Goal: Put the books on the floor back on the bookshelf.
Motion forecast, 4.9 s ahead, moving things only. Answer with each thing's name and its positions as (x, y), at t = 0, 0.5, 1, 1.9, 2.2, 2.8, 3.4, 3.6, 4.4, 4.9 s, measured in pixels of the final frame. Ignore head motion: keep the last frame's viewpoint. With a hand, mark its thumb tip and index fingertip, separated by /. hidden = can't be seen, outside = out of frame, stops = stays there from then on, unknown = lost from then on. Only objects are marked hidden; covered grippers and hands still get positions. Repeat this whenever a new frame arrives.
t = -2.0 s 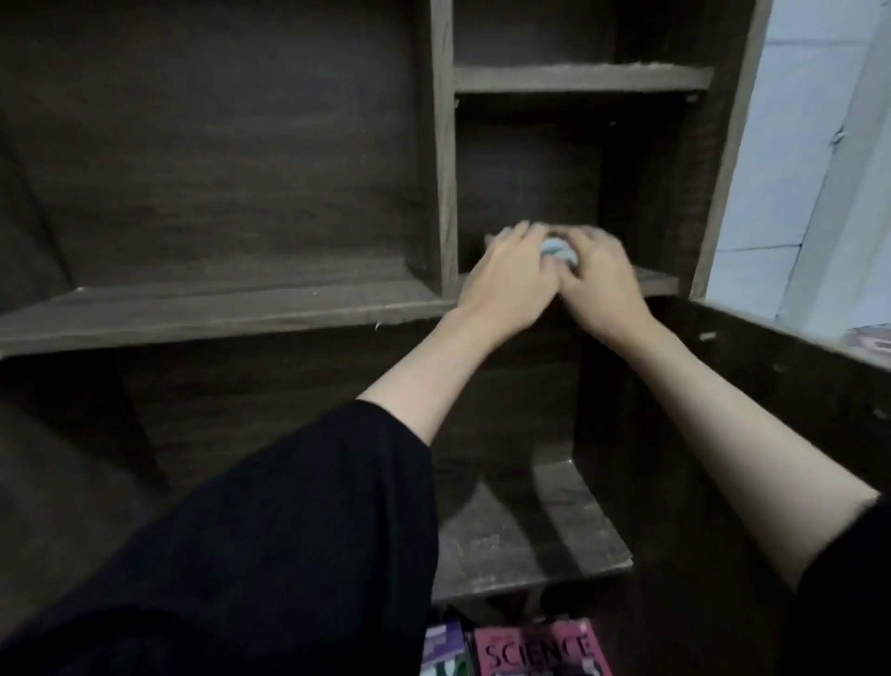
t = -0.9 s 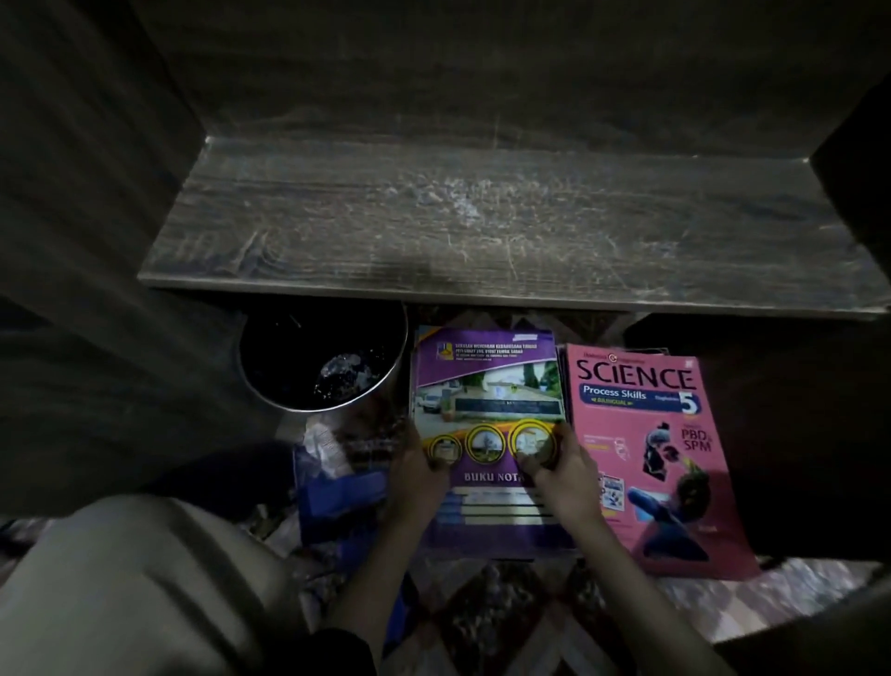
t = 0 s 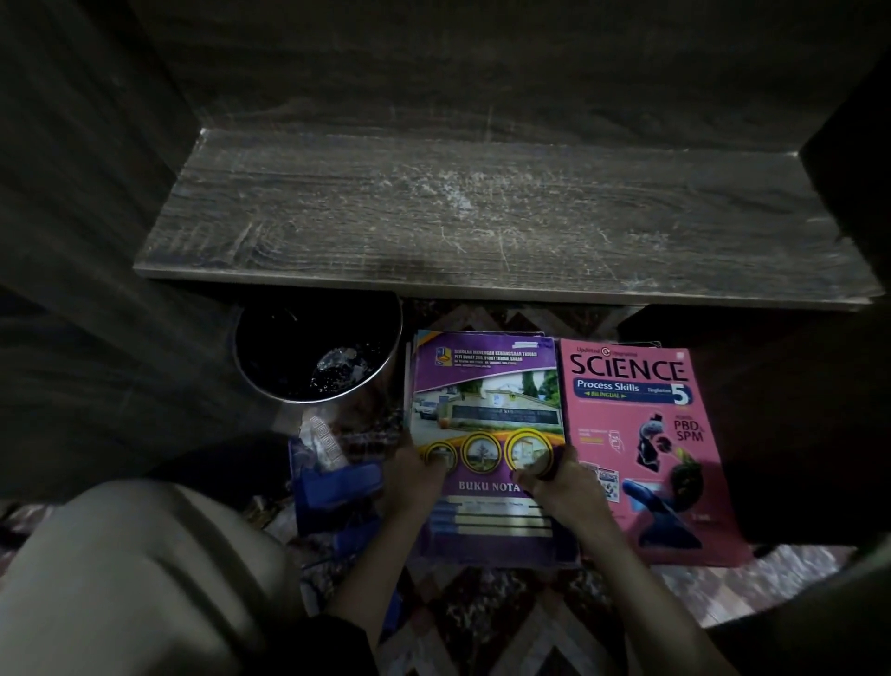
stack of purple Buku Nota notebooks: (487, 446) (501, 449) (507, 510) (257, 29) (167, 32) (149, 59) (83, 84) stops
black Science Process Skills 3 books: hidden hidden (470, 372) (470, 372) (470, 372) (470, 372) (470, 372) (470, 372) (482, 436) (484, 437)
left hand: (441, 453)/(423, 432) (460, 443)/(425, 378) (455, 479)/(439, 434) (144, 167)/outside (104, 173)/outside (162, 188)/(27, 57) (318, 292)/(316, 219) (450, 395)/(459, 348) (477, 443)/(405, 397) (464, 441)/(448, 387)
right hand: (515, 471)/(551, 463) (531, 444)/(575, 418) (528, 501)/(535, 445) (271, 114)/outside (215, 101)/outside (207, 126)/(184, 32) (350, 216)/(320, 173) (512, 372)/(491, 362) (510, 465)/(562, 406) (517, 436)/(563, 399)

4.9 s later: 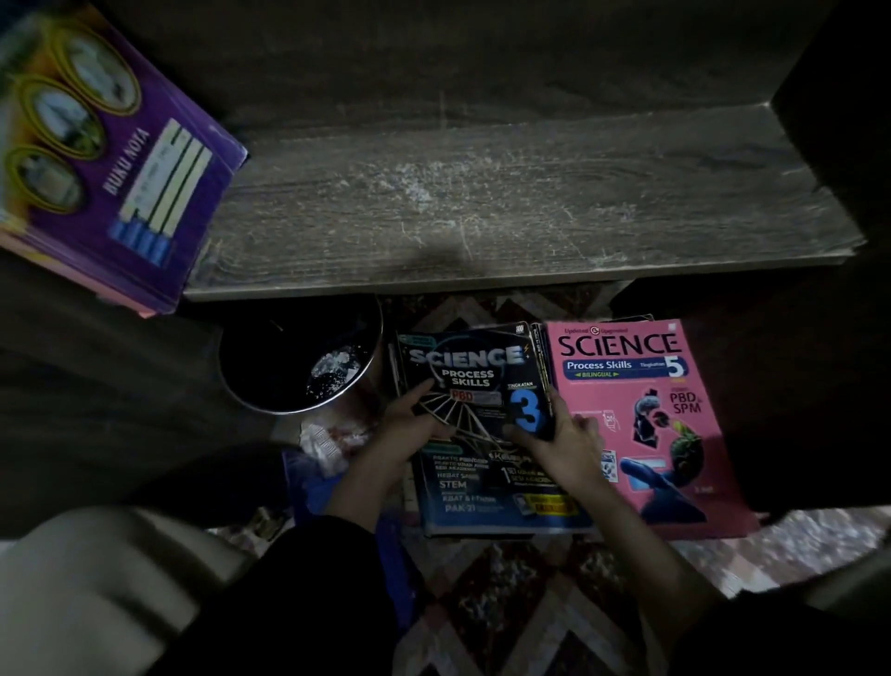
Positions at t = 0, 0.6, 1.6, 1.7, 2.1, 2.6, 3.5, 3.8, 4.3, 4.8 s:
black Science Process Skills 3 books: (480, 428) (505, 449) (221, 78) (215, 82) (177, 96) (181, 150) stops
pink Science Process Skills 5 books: (643, 425) (643, 425) (643, 425) (643, 425) (643, 425) (643, 425) (635, 429) (631, 429) (647, 426) (594, 458)
left hand: (452, 435)/(434, 383) (350, 468)/(374, 397) (103, 224)/outside (84, 216)/outside (87, 213)/outside (166, 228)/(109, 129) (596, 443)/(560, 390) (608, 417)/(559, 398) (623, 409)/(570, 351) (546, 409)/(526, 337)
right hand: (506, 426)/(552, 383) (555, 513)/(511, 483) (171, 41)/outside (163, 40)/outside (170, 170)/(178, 115) (245, 193)/(219, 160) (628, 412)/(694, 378) (629, 417)/(692, 376) (633, 408)/(700, 373) (618, 398)/(611, 368)

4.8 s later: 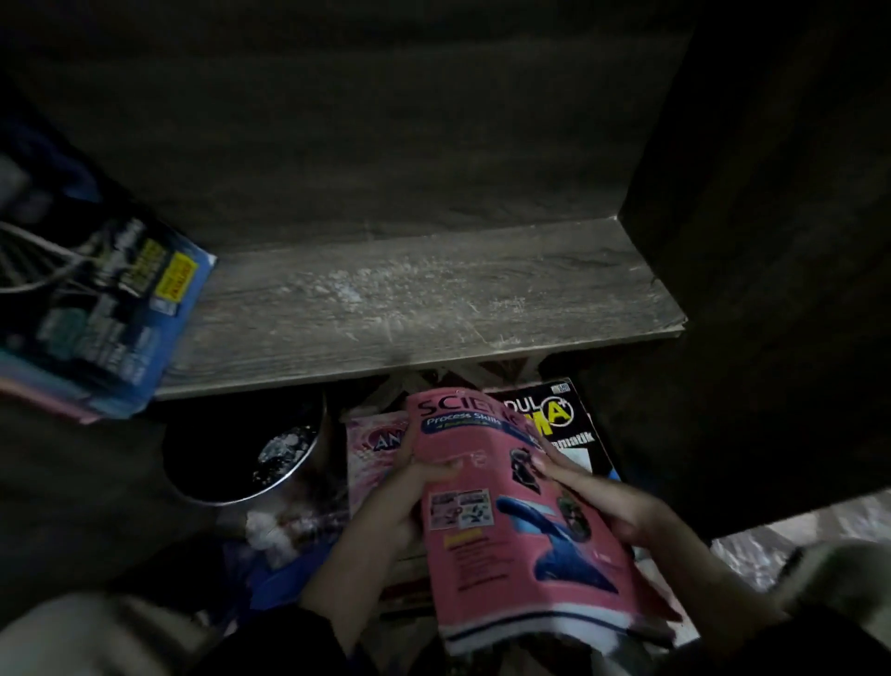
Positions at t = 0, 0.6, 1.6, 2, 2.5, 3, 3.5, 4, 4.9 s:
pink Science Process Skills 5 books: (508, 516) (319, 452) (79, 185) (77, 204) (72, 245) stops
Anjakan Prima Matematik book stack: (376, 467) (376, 467) (376, 467) (376, 467) (376, 467) (417, 499) (419, 497) (420, 491) (377, 510)
left hand: (465, 475)/(447, 411) (165, 408)/(85, 269) (47, 268)/outside (122, 324)/outside (168, 367)/(94, 321) (384, 524)/(339, 492) (384, 515)/(357, 495) (397, 494)/(358, 444) (263, 507)/(234, 349)
right hand: (526, 459)/(525, 432) (388, 438)/(331, 310) (122, 199)/(59, 47) (159, 282)/(169, 241) (232, 302)/(196, 284) (435, 519)/(477, 471) (426, 534)/(471, 471) (440, 492)/(478, 444) (485, 639)/(435, 389)

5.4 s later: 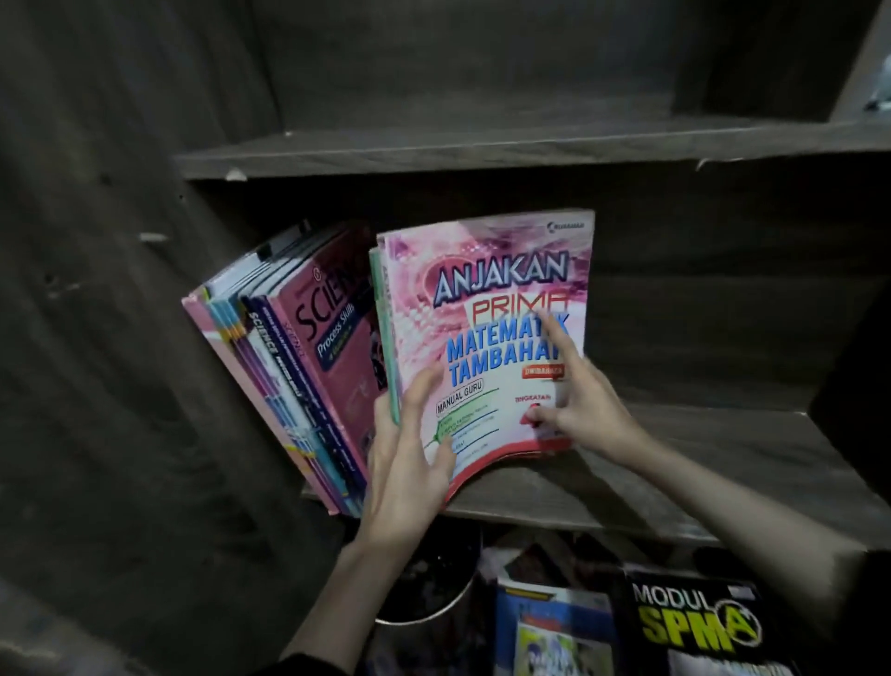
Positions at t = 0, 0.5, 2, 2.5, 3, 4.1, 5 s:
Anjakan Prima Matematik book stack: (487, 348) (416, 346) (345, 384) stops
yellow comic and blue books stack: (554, 638) (554, 638) (554, 638) outside outside (610, 608) (457, 382)
left hand: (452, 434)/(446, 362) (418, 444)/(404, 392) (548, 649)/(534, 602) unknown
right hand: (528, 417)/(535, 305) (466, 388)/(452, 306) (608, 642)/(590, 624) unknown

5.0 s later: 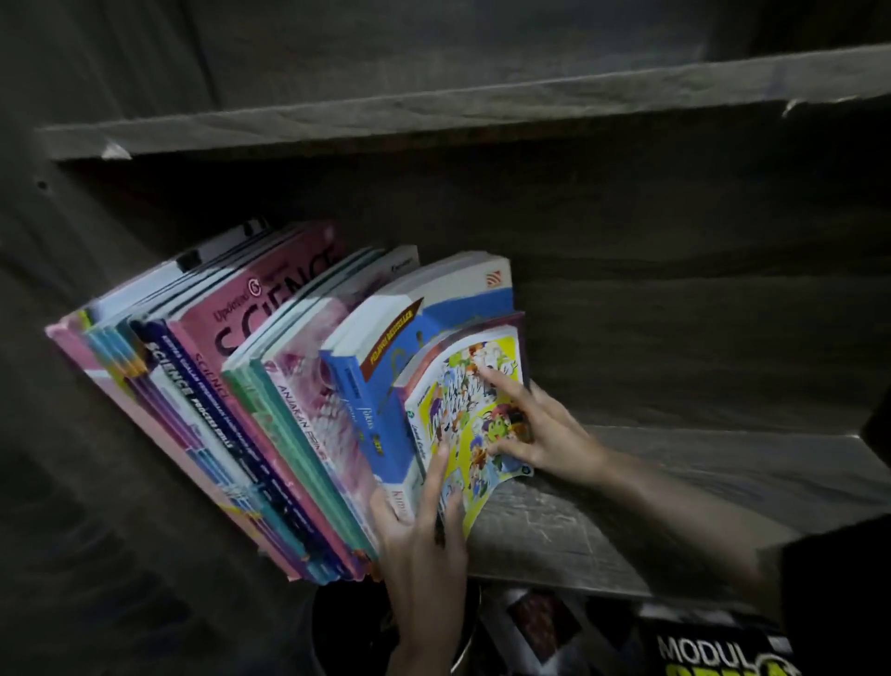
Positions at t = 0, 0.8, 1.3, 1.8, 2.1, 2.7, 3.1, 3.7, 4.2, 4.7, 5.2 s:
yellow comic and blue books stack: (448, 404) (422, 402) (402, 413) stops
Modul SPM books with pastel comic: (724, 652) (724, 652) (724, 652) outside outside outside outside outside outside outside outside
left hand: (470, 487)/(454, 439) (444, 477)/(358, 461) (633, 653)/(623, 581) outside outside outside outside outside outside outside outside
right hand: (485, 442)/(476, 364) (474, 439)/(479, 392) (642, 590)/(619, 588) outside outside outside outside outside outside outside outside

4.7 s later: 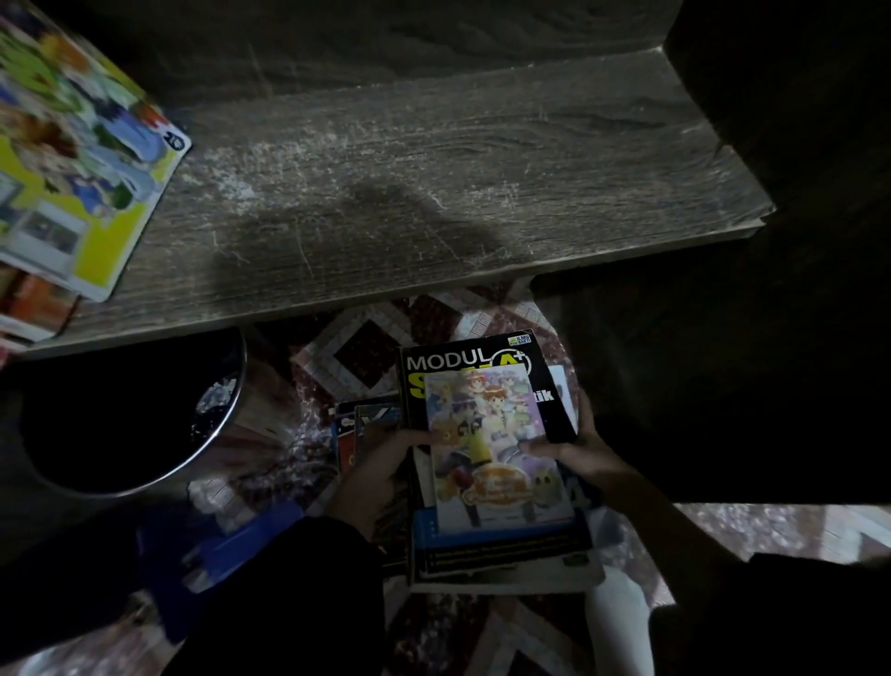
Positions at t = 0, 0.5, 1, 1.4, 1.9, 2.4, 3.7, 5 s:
Modul SPM books with pastel comic: (490, 453) (483, 465) (500, 624) outside outside outside outside outside
red Superb SBP Matematik book: hidden hidden hidden (366, 388) (366, 388) (366, 388) (366, 388) (541, 425)
left hand: (449, 437)/(441, 431) (455, 450)/(451, 411) (380, 583)/(415, 525) unknown
right hand: (512, 442)/(536, 413) (529, 489)/(510, 421) outside/(536, 509) unknown

